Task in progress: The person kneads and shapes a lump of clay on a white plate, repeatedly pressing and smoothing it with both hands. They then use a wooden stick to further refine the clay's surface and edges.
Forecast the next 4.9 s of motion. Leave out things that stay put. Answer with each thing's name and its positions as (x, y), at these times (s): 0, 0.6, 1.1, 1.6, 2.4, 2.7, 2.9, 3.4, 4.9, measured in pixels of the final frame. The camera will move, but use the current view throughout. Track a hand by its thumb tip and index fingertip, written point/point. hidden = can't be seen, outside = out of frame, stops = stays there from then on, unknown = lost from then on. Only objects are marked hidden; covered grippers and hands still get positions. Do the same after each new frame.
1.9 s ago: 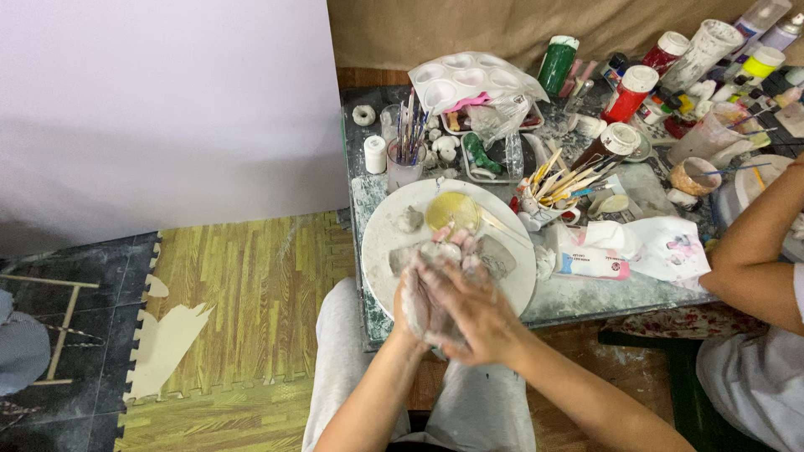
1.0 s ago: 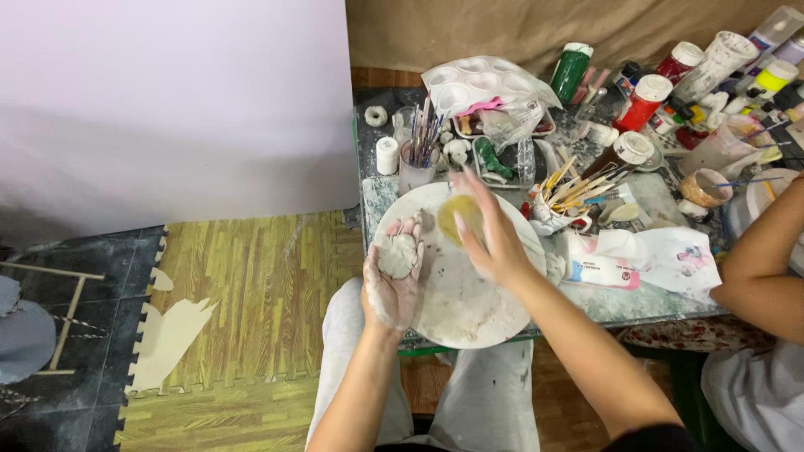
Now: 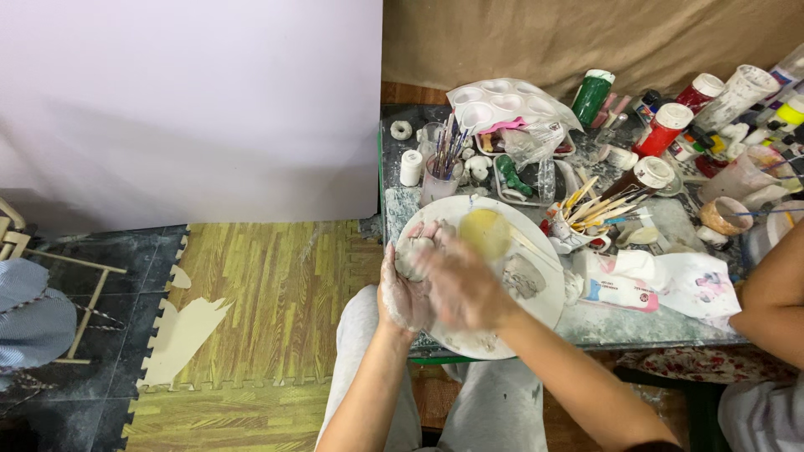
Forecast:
flattened round lump of grey clay: (413, 257) (450, 270) (478, 270) (471, 268) (441, 279) (438, 279) (439, 283) (437, 290) (389, 271)
left hand: (386, 252)/(424, 238) (421, 258)/(454, 237) (440, 255)/(489, 248) (431, 259)/(477, 251) (412, 270)/(440, 253) (413, 268)/(440, 251) (411, 268)/(442, 253) (405, 276)/(431, 262) (353, 261)/(392, 243)
right hand: (430, 296)/(426, 262) (433, 335)/(448, 261) (456, 346)/(465, 274) (454, 341)/(464, 269) (458, 353)/(463, 294) (459, 362)/(461, 302) (462, 369)/(460, 308) (474, 355)/(463, 300) (422, 178)/(423, 156)

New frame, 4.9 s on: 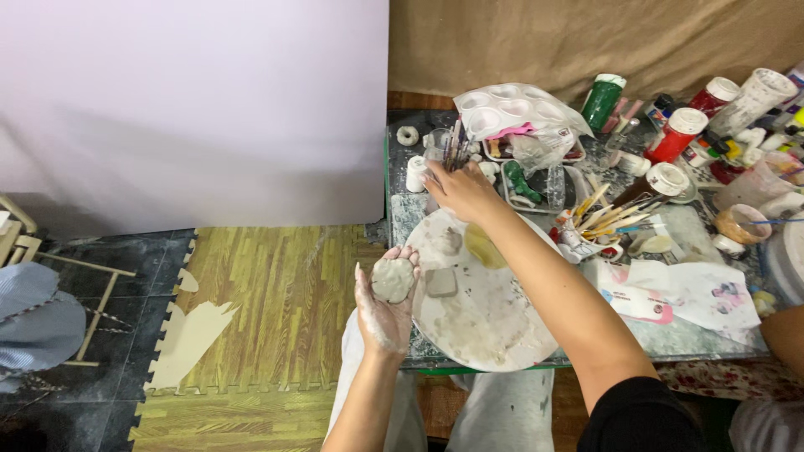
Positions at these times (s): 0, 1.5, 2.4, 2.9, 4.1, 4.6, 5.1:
flattened round lump of grey clay: (392, 279) (444, 284) (455, 297) (451, 293) (444, 298) (445, 303) (443, 307)
left hand: (356, 269)/(395, 249) (416, 266)/(453, 247) (430, 278)/(466, 266) (413, 275)/(462, 263) (399, 281)/(429, 269) (410, 276)/(450, 265) (412, 287)/(437, 272)
right hand: (425, 183)/(426, 160) (470, 365)/(470, 319) (463, 357)/(465, 294) (448, 361)/(446, 296) (447, 352)/(464, 281) (454, 344)/(473, 282) (435, 352)/(442, 286)

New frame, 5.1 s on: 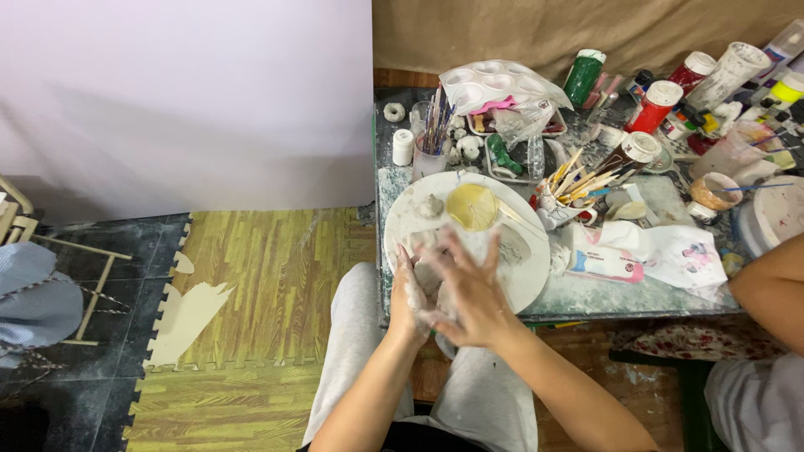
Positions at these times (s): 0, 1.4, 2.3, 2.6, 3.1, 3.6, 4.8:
flattened round lump of grey clay: (428, 274) (427, 273) (437, 277) (429, 272) (423, 271) (433, 272) (459, 279)
left hand: (398, 257)/(424, 245) (393, 249)/(437, 236) (411, 253)/(445, 241) (400, 252)/(432, 234) (393, 250)/(424, 230) (405, 250)/(437, 230) (446, 287)/(449, 271)
right hand: (419, 314)/(426, 251) (431, 313)/(460, 253) (433, 327)/(444, 252) (427, 335)/(433, 271) (434, 346)/(440, 285) (448, 363)/(449, 321) (489, 276)/(467, 261)

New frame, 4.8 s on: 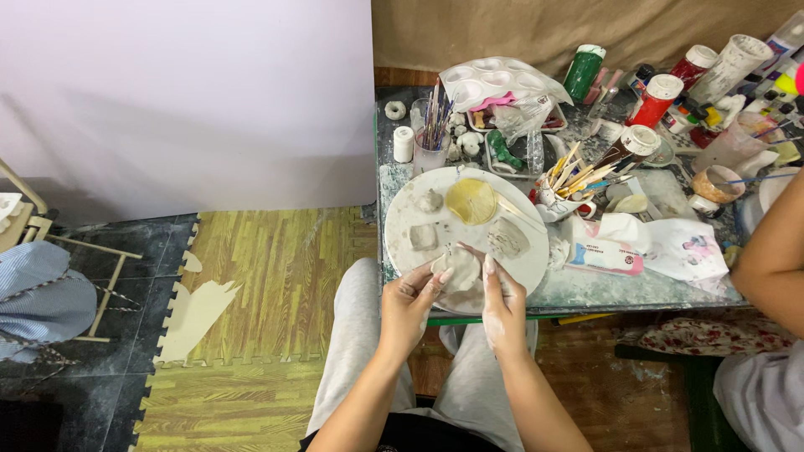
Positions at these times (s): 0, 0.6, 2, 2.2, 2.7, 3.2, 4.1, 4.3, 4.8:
flattened round lump of grey clay: (457, 269) (490, 268) (457, 278) (456, 279) (453, 285) stops
left hand: (445, 277)/(448, 262) (419, 272)/(410, 236) (456, 302)/(435, 245) (455, 305)/(439, 242) (456, 313)/(438, 245) (458, 314)/(428, 243) (453, 311)/(427, 255) (457, 314)/(419, 254) (453, 311)/(413, 248)
right hand: (487, 265)/(466, 251) (493, 281)/(497, 269) (481, 318)/(490, 273) (469, 330)/(477, 282) (475, 321)/(472, 273) (465, 319)/(453, 274) (462, 326)/(465, 280) (460, 329)/(458, 280) (474, 322)/(475, 278)

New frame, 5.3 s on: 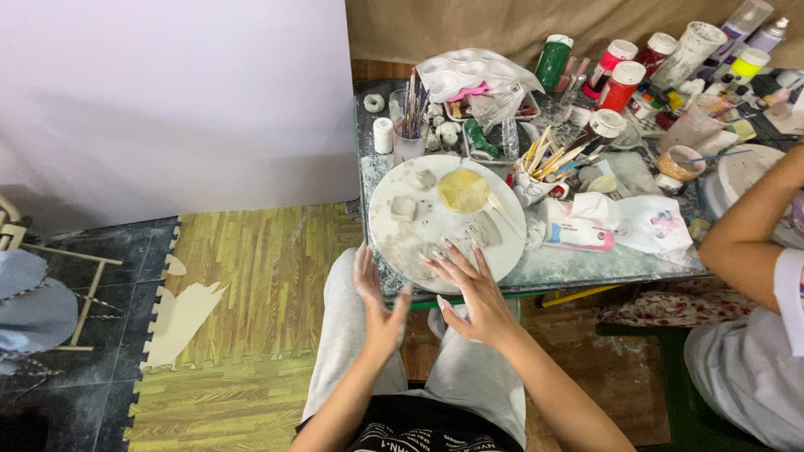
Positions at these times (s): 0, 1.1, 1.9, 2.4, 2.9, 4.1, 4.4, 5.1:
flattened round lump of grey clay: (432, 261) (426, 252) (420, 258) (453, 261) (455, 264) (474, 261) stops
left hand: (415, 289)/(358, 251) (412, 261)/(395, 255) (412, 265)/(395, 251) (435, 272)/(436, 274) (442, 265)/(434, 260) (476, 288)/(468, 251) (475, 295)/(466, 252) (486, 307)/(469, 247)
right hand: (441, 297)/(442, 254) (431, 272)/(423, 228) (440, 297)/(456, 263) (468, 287)/(459, 298) (461, 272)/(458, 278) (490, 257)/(485, 274) (486, 260)/(477, 271) (482, 254)/(481, 258)

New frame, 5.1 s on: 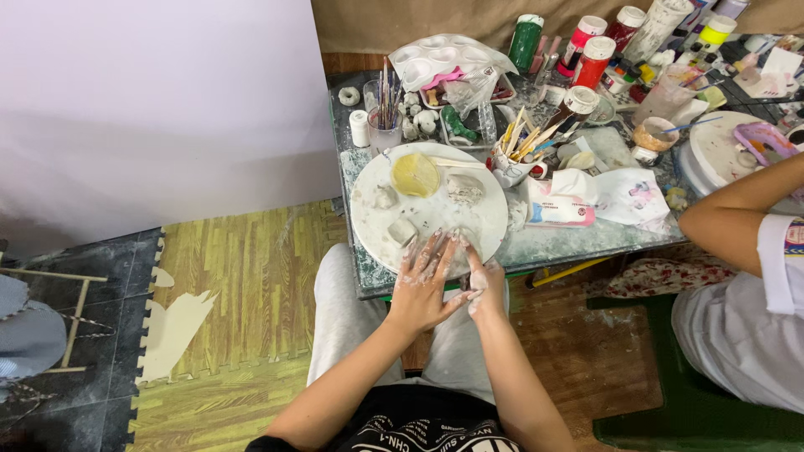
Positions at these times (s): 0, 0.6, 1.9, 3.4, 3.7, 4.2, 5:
flattened round lump of grey clay: (456, 252) (455, 251) (455, 257) (426, 261) (424, 261) (422, 256) (397, 242)
left hand: (472, 295)/(450, 237) (469, 305)/(452, 243) (467, 287)/(441, 235) (439, 295)/(420, 245) (435, 299)/(415, 246) (430, 292)/(415, 239) (387, 240)/(370, 236)
right hand: (466, 243)/(465, 248) (477, 236)/(480, 240) (456, 236)/(497, 214) (440, 286)/(449, 266) (440, 294)/(449, 265) (440, 294)/(439, 258) (402, 270)/(404, 226)

